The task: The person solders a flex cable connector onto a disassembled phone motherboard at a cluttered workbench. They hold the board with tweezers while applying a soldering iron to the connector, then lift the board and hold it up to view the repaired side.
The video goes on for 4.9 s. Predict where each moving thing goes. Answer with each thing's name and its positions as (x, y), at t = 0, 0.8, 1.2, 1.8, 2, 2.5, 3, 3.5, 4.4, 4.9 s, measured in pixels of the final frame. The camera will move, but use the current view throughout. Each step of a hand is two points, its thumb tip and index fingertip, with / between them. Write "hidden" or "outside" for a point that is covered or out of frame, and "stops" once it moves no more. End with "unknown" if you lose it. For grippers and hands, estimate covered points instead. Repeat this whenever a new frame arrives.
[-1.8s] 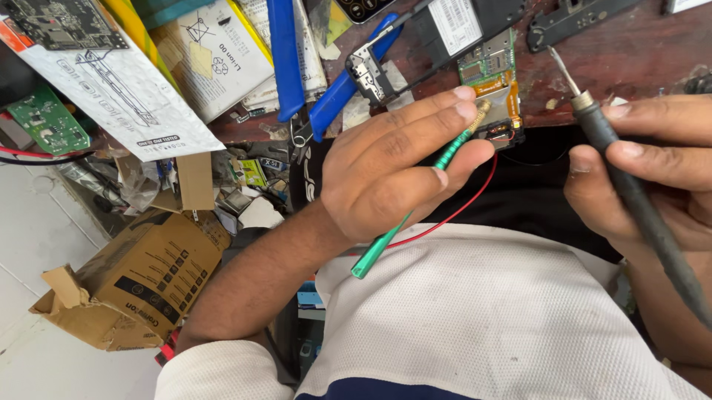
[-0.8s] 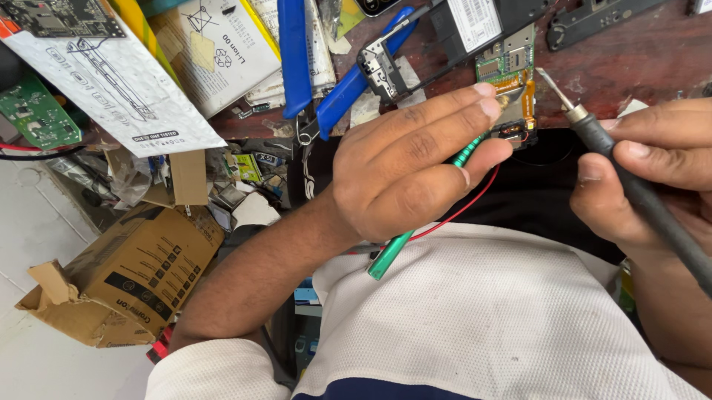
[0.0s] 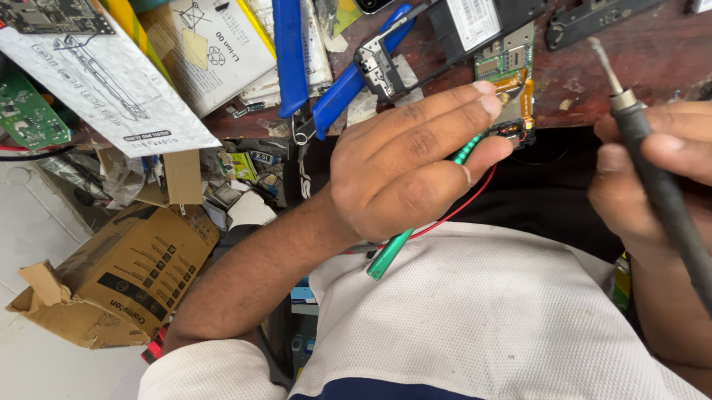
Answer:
soldering iron with dark handle: (661, 187) outside (662, 186) (645, 197) stops
left hand: (507, 157)/(444, 169) (517, 145)/(456, 155) (519, 147)/(449, 163) (521, 143)/(453, 162) (522, 142)/(453, 161) (524, 145)/(467, 159) (524, 145)/(471, 156) (515, 143)/(475, 152) (519, 146)/(479, 152) (512, 145)/(481, 155)
right hand: (608, 150)/(656, 134) (626, 134)/(684, 132) (596, 139)/(639, 147) (589, 152)/(631, 161) (590, 151)/(630, 162) (591, 147)/(627, 154) (593, 151)/(631, 161) (595, 151)/(634, 158) (596, 150)/(634, 160) (600, 156)/(639, 165)

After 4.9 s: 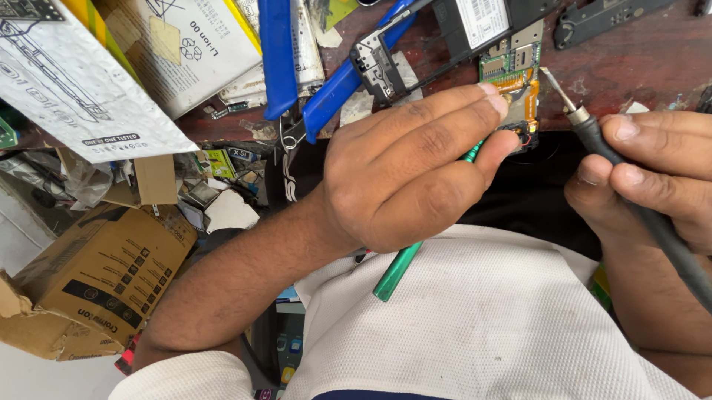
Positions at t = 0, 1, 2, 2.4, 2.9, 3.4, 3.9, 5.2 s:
left hand: (512, 148)/(481, 159) (513, 145)/(459, 168) (512, 145)/(458, 173) (517, 145)/(462, 171) (513, 144)/(458, 173) (517, 147)/(462, 172) (517, 144)/(465, 169) (521, 155)/(455, 166)
right hand: (588, 155)/(628, 165) (587, 170)/(624, 175) (581, 168)/(619, 177) (582, 162)/(620, 172) (583, 165)/(621, 173) (577, 150)/(621, 155) (585, 166)/(627, 177) (601, 168)/(642, 174)

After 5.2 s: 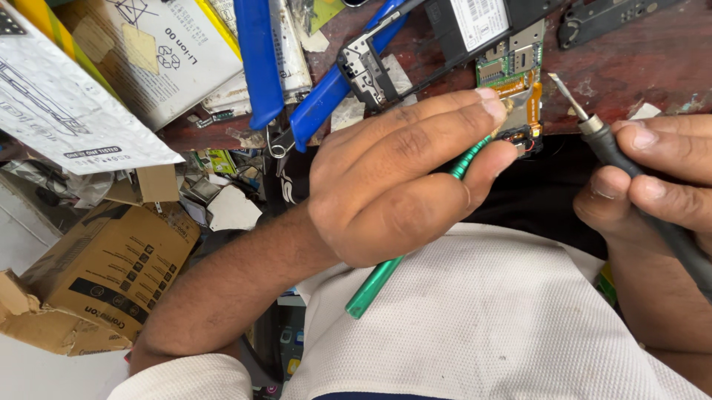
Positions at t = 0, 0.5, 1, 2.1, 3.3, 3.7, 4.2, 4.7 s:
left hand: (523, 159)/(453, 173) (526, 166)/(448, 177) (519, 156)/(451, 171) (524, 149)/(463, 163) (522, 155)/(451, 173) (526, 148)/(459, 165) stops
right hand: (608, 164)/(651, 170) (600, 164)/(644, 175) (588, 163)/(632, 176) (609, 165)/(649, 169) (585, 165)/(632, 175) (590, 172)/(631, 182) (592, 165)/(634, 178) (602, 169)/(638, 177)

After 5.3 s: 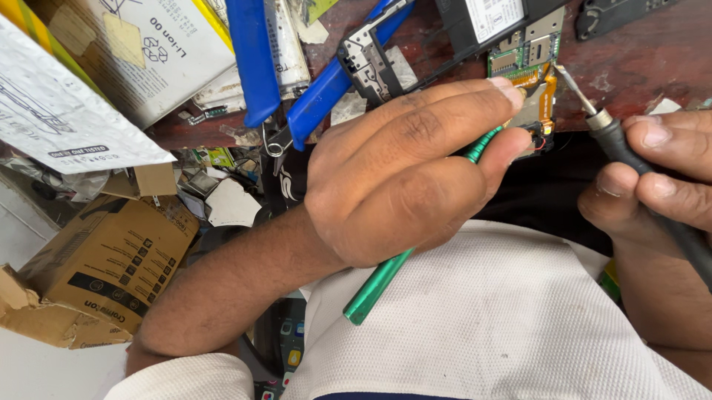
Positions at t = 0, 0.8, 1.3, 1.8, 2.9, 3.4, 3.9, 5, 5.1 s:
soldering iron with dark handle: (654, 198) (652, 195) (653, 193) (655, 189) (654, 192) (659, 192) (675, 173) stops
right hand: (613, 174)/(657, 172) (611, 160)/(652, 165) (614, 161)/(656, 165) (616, 169)/(660, 171) (611, 160)/(658, 168) (613, 161)/(659, 166) (620, 164)/(667, 164) (621, 161)/outside (626, 162)/outside

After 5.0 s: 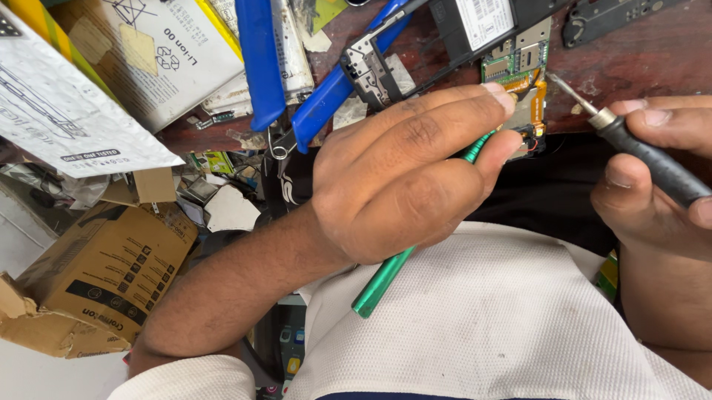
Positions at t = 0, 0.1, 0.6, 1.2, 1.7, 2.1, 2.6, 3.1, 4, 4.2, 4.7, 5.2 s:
right hand: (613, 164)/(704, 179) (617, 164)/(706, 184) (616, 162)/(702, 179) (614, 170)/(705, 185) (613, 162)/(703, 178) (616, 163)/(702, 178) (618, 172)/(684, 152) (615, 171)/(708, 166) (614, 167)/(700, 172) (620, 168)/(709, 177) (619, 166)/outside (602, 159)/(697, 170)

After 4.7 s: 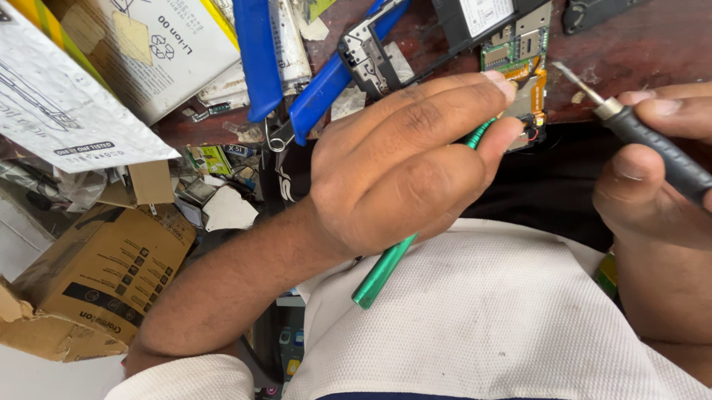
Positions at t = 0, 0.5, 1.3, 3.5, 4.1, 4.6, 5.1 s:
green-handled precision blade tool: (444, 183) (446, 182) (447, 183) (406, 80) (404, 88) (384, 71) outside
left hand: (533, 128)/(467, 155) (530, 127)/(469, 153) (535, 131)/(471, 157) (477, 96)/(457, 76) (465, 103)/(459, 87) (436, 72)/(434, 28) outside
right hand: (619, 159)/outside (601, 152)/(697, 162) (615, 163)/(708, 175) unknown

